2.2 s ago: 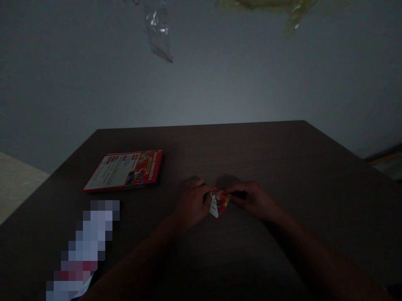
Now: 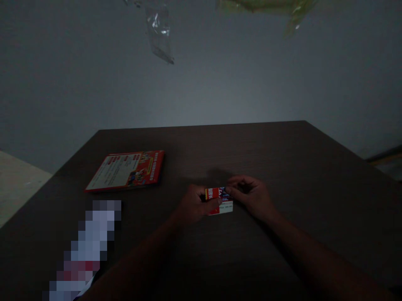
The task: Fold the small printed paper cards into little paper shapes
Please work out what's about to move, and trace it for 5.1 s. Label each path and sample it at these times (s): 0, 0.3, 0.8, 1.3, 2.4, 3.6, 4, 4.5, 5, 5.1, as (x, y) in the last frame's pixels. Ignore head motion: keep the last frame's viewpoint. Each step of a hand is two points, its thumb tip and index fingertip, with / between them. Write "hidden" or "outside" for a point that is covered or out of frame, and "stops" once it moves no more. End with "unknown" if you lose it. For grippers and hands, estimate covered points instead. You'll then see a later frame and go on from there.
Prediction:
small red and white printed paper card: (219, 200) (216, 194) (219, 196) (225, 194) (220, 194) stops
left hand: (222, 200)/(222, 201) (221, 196)/(220, 196) (222, 197)/(219, 202) (214, 205)/(224, 187) (215, 205)/(219, 200) (211, 194)/(208, 198) stops
right hand: (228, 189)/(228, 184) (226, 192)/(226, 186) (227, 190)/(226, 182) (230, 185)/(231, 179) (231, 200)/(226, 199) (232, 194)/(230, 196) (229, 188)/(232, 193) stops

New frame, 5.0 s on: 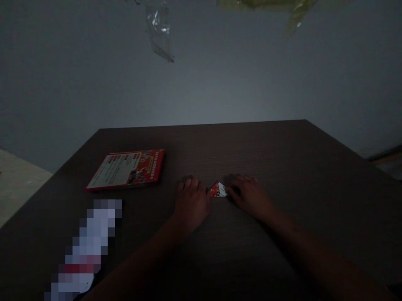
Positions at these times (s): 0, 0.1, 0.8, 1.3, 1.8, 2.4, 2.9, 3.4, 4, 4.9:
left hand: (211, 192)/(205, 194) (211, 193)/(205, 195) (211, 194)/(207, 197) (212, 194)/(207, 197) (211, 195)/(212, 190) (210, 196)/(220, 186) (211, 195)/(219, 186) (211, 195)/(219, 185) (216, 194)/(219, 186) (219, 196)/(218, 188)
right hand: (228, 189)/(231, 192) (228, 190)/(231, 192) (228, 191)/(231, 194) (228, 190)/(232, 193) (228, 190)/(232, 193) (228, 190)/(232, 193) (226, 200)/(221, 196) (226, 202)/(222, 200) (228, 202)/(223, 201) (229, 195)/(227, 195)

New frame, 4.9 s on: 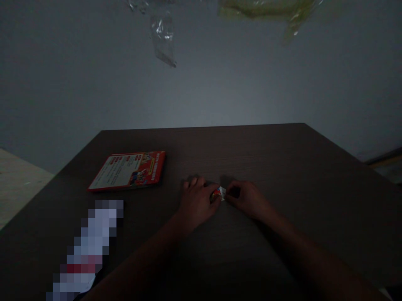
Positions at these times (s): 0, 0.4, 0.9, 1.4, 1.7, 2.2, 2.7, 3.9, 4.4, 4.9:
right hand: (229, 197)/(227, 196) (229, 196)/(229, 195) (231, 196)/(231, 195) (234, 196)/(235, 195) (235, 196)/(237, 195) (238, 195)/(239, 195) (232, 194)/(235, 194) (228, 197)/(230, 197) stops

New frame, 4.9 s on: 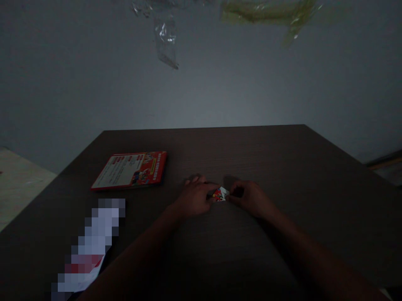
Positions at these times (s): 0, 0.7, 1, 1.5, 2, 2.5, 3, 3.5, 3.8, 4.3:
left hand: (214, 199)/(220, 188) (210, 199)/(221, 189) (209, 200)/(221, 189) (205, 203)/(220, 190) (216, 203)/(220, 192) (216, 198)/(219, 193) stops

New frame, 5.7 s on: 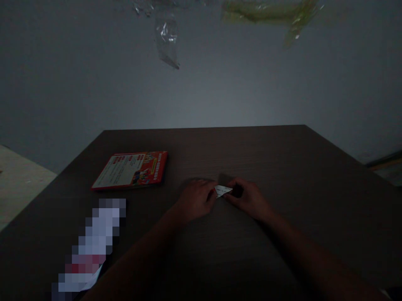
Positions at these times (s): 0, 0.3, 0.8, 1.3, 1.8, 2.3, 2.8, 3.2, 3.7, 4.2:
small red and white printed paper card: (222, 191) (221, 191) (222, 190) (221, 190) (223, 190) (227, 189) (224, 185) (224, 186) (224, 187) (215, 179)
left hand: (217, 196)/(220, 189) (218, 199)/(219, 191) (218, 195)/(219, 190) (218, 194)/(220, 188) (214, 186)/(217, 181) (219, 186)/(221, 180) (215, 182)/(218, 178) (215, 183)/(218, 180) (215, 182)/(217, 182) (207, 175)/(208, 179)
right hand: (226, 195)/(227, 191) (226, 195)/(227, 191) (226, 195)/(227, 190) (225, 193)/(225, 189) (231, 184)/(230, 182) (232, 182)/(238, 182) (230, 188)/(222, 192) (230, 197)/(218, 196) (225, 209)/(215, 190) (226, 198)/(224, 178)

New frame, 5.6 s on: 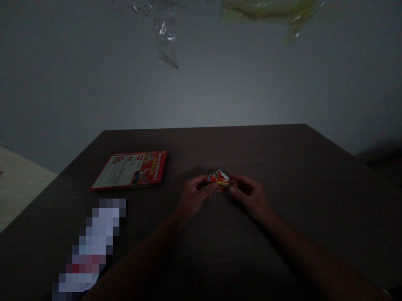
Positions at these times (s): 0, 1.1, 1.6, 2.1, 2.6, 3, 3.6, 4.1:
small red and white printed paper card: (219, 179) (217, 184) (216, 185) (215, 189) (215, 189) (216, 189) stops
left hand: (218, 184)/(217, 184) (218, 185)/(216, 187) (219, 187)/(217, 189) (221, 190)/(219, 193) (222, 192)/(220, 193) (222, 191)/(220, 194) (221, 190)/(218, 197) (220, 187)/(221, 195)
right hand: (229, 190)/(227, 179) (228, 189)/(225, 188) (227, 189)/(225, 193) stops

